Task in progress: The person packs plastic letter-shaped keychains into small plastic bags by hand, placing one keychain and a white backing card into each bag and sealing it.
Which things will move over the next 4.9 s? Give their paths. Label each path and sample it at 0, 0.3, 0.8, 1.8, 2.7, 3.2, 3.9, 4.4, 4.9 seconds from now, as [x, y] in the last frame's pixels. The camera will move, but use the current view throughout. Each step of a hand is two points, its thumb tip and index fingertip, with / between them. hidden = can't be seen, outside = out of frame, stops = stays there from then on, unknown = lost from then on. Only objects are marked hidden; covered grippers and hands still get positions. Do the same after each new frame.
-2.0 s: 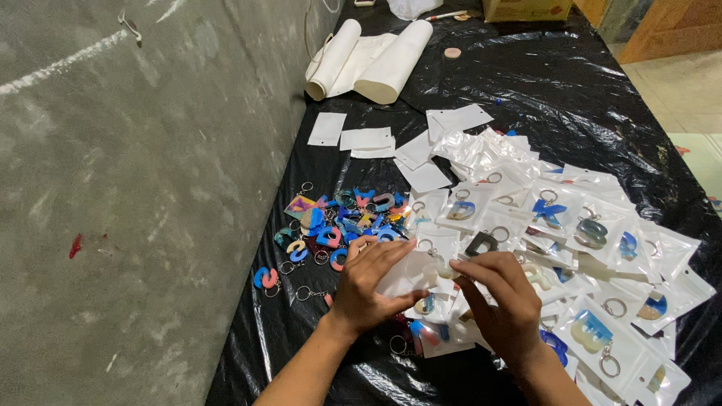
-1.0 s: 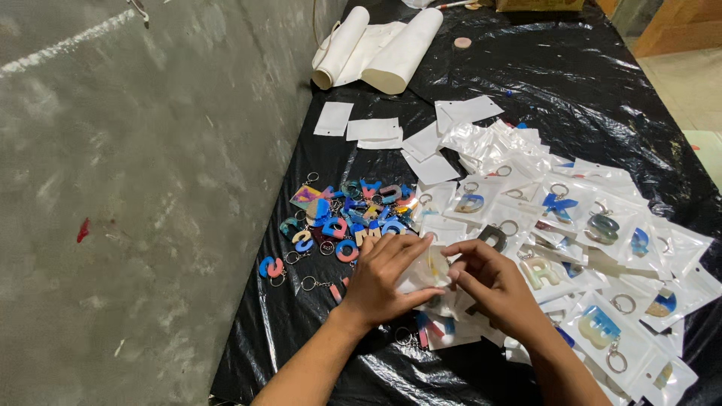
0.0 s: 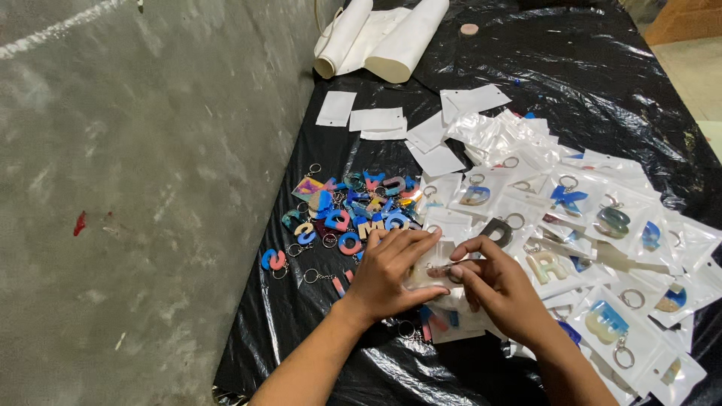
small white zip bag with clear front: [429, 271] [429, 273] [430, 270] [442, 271] [437, 292] [432, 287] outside [681, 226] [680, 227]
pale yellowish letter keychain: [420, 273] [415, 276] [413, 277] [430, 292] [438, 309] [431, 305] outside hidden hidden
left hand: [449, 293]/[441, 233] [446, 292]/[443, 237] [440, 293]/[442, 237] [436, 271]/[442, 261] [424, 263]/[433, 286] [397, 256]/[411, 257] [466, 310]/[466, 306] [480, 343]/[504, 323] [477, 306]/[493, 286]
right hand: [455, 269]/[456, 263] [450, 272]/[439, 269] [463, 278]/[438, 268] [460, 266]/[454, 242] [451, 259]/[439, 264] [431, 278]/[435, 249] outside [664, 220]/[687, 214] [653, 218]/[671, 192]

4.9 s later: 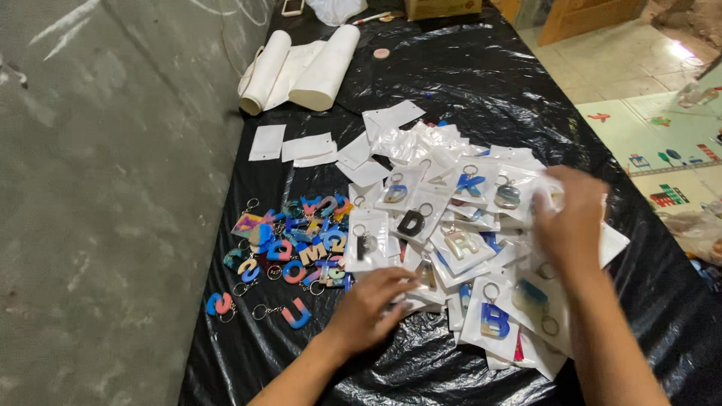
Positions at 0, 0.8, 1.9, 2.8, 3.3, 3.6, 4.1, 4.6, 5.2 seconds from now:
small white zip bag with clear front: [364, 171] [364, 171] [348, 207] [330, 225] [320, 261] [335, 265] [357, 277] [321, 256] [248, 244]
left hand: [410, 305]/[420, 283] [398, 312]/[392, 276] [338, 250]/[339, 235] [330, 250]/[303, 235] [336, 265]/[296, 228] [356, 273]/[320, 230] [375, 293]/[353, 237] [327, 279]/[320, 229] [266, 244]/[229, 223]
right hand: [538, 197]/[545, 172] [391, 238]/[385, 218] [373, 226]/[365, 227] [359, 242]/[357, 213] [355, 301]/[348, 278] [356, 282]/[355, 259] [349, 289]/[352, 290] [317, 264]/[318, 246] [312, 243]/[295, 227]

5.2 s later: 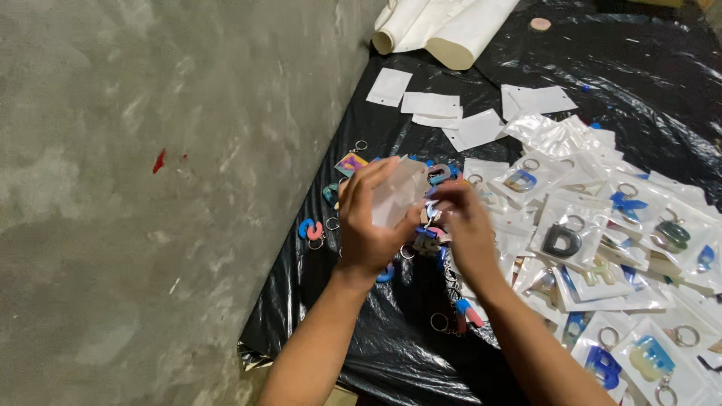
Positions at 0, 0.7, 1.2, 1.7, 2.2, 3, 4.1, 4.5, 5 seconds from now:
small white zip bag with clear front: [397, 194] [365, 194] [377, 195] [400, 197] [457, 228] [475, 244] [494, 265] [486, 270] [480, 268]
blue and pink letter U keychain: [385, 272] hidden hidden hidden [506, 241] [519, 248] [469, 266] [462, 270] [456, 270]
left hand: [423, 201]/[393, 165] [396, 204]/[349, 168] [403, 207]/[363, 167] [428, 214]/[390, 169] [477, 251]/[463, 203] [488, 268]/[488, 220] [503, 289]/[510, 241] [500, 291]/[508, 247] [492, 287]/[494, 249]
right hand: [448, 215]/[435, 192] [350, 264]/[349, 256] [412, 296]/[424, 272] [452, 273]/[451, 242] [545, 259]/[527, 242] [548, 240]/[536, 235] [519, 267]/[519, 252] [503, 265]/[496, 262] [513, 265]/[488, 251]

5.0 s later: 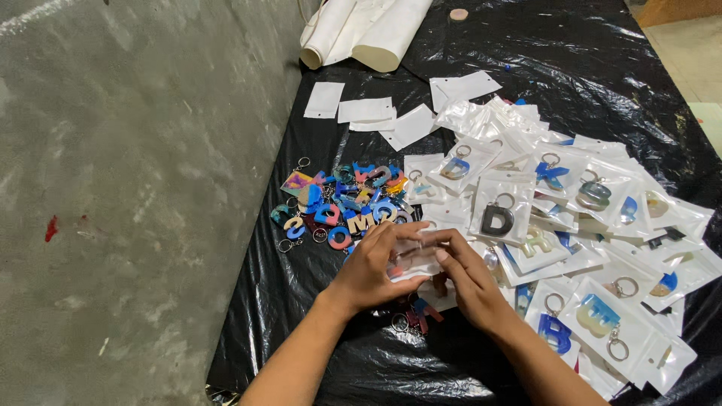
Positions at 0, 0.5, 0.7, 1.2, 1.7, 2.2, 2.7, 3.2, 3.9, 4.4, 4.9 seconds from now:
small white zip bag with clear front: [415, 261] [417, 259] [424, 280] [424, 271] [415, 262] [577, 183] [572, 190] stops
blue and pink letter U keychain: [400, 266] [403, 266] [423, 296] [425, 293] [420, 281] [492, 242] [573, 197] stops
small white zip bag with clear front: [408, 126] [408, 126] [408, 126] [408, 126] [408, 126] [408, 126] [408, 126] [406, 138] [393, 167] [383, 233] [383, 273]
left hand: [426, 276]/[419, 240] [436, 284]/[423, 221] [427, 254]/[429, 236] [416, 253]/[422, 244] [382, 241]/[377, 231] [362, 228]/[377, 228] [336, 221]/[345, 219] [328, 217]/[337, 214] [333, 205]/[337, 201] [413, 260]/[386, 190] [363, 250]/[394, 191]
right hand: [444, 251]/[422, 242] [436, 248]/[437, 237] [442, 243]/[449, 228] [438, 252]/[424, 260] [417, 266]/[422, 244] [559, 186]/[567, 181] [436, 155]/[450, 136] [389, 158]/[406, 158] [400, 177]/[406, 177] [397, 218]/[388, 222] [397, 235]/[384, 224]

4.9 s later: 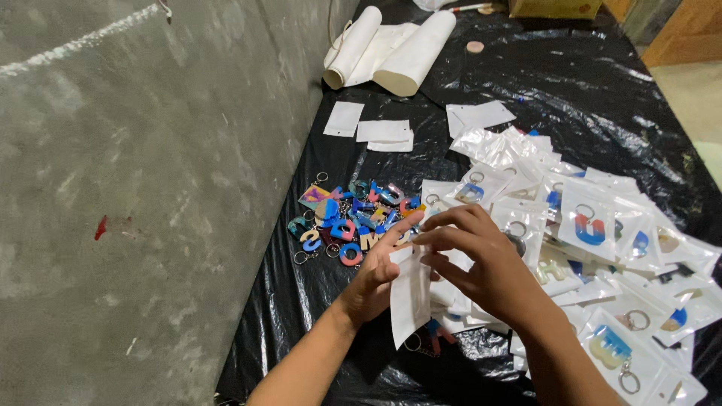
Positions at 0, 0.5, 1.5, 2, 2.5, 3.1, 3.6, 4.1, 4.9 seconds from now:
small white zip bag with clear front: [410, 293] [407, 290] [406, 298] [387, 278] [399, 243] [370, 224] [372, 226] [383, 233] [403, 243]
blue and clear letter T keychain: hidden hidden hidden hidden hidden hidden hidden [466, 211] [425, 237]
left hand: [395, 269]/[421, 213] [380, 253]/[426, 215] [399, 249]/[438, 237] [395, 241]/[405, 219] [405, 262]/[412, 217] [391, 238]/[366, 195] [395, 240]/[368, 197] [410, 247]/[379, 197] [423, 262]/[403, 210]
right hand: [426, 256]/[415, 246] [421, 252]/[409, 241] [431, 267]/[430, 262] [410, 257]/[419, 260] [407, 239]/[411, 248] [391, 275]/[388, 251] [389, 288]/[396, 261] [461, 223]/[468, 205] [441, 249]/[433, 230]

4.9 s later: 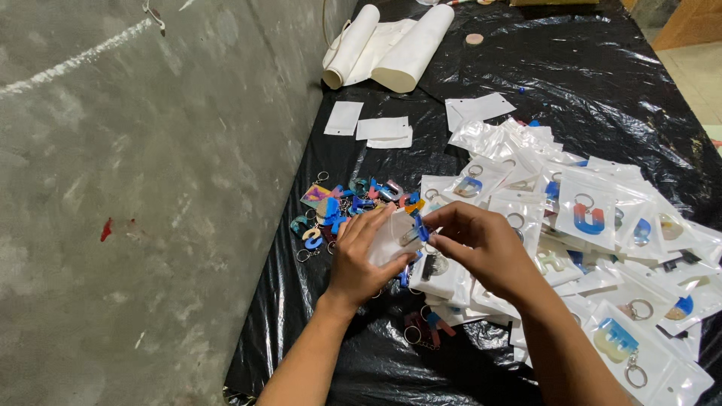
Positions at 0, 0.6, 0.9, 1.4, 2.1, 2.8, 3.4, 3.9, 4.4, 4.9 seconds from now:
small white zip bag with clear front: [394, 238] [401, 248] [404, 248] [407, 249] [430, 251] [423, 248] [418, 255] [414, 262] [415, 262] [417, 271]
blue and clear letter T keychain: [415, 231] [410, 242] [401, 250] [397, 256] [430, 259] [414, 252] [409, 259] [403, 266] [414, 266] [414, 276]
left hand: [415, 256]/[393, 205] [422, 268]/[403, 212] [421, 268]/[406, 215] [421, 268]/[408, 214] [424, 273]/[417, 221] [426, 274]/[413, 242] [419, 257]/[412, 243] [416, 261]/[407, 247] [408, 241]/[414, 238] [408, 240]/[419, 236]
right hand: [431, 242]/[424, 224] [437, 240]/[415, 241] [431, 242]/[414, 229] [423, 242]/[417, 215] [446, 219]/[450, 197] [445, 229]/[443, 206] [441, 236]/[436, 211] [431, 242]/[424, 217] [429, 243]/[421, 217] [435, 236]/[420, 218]

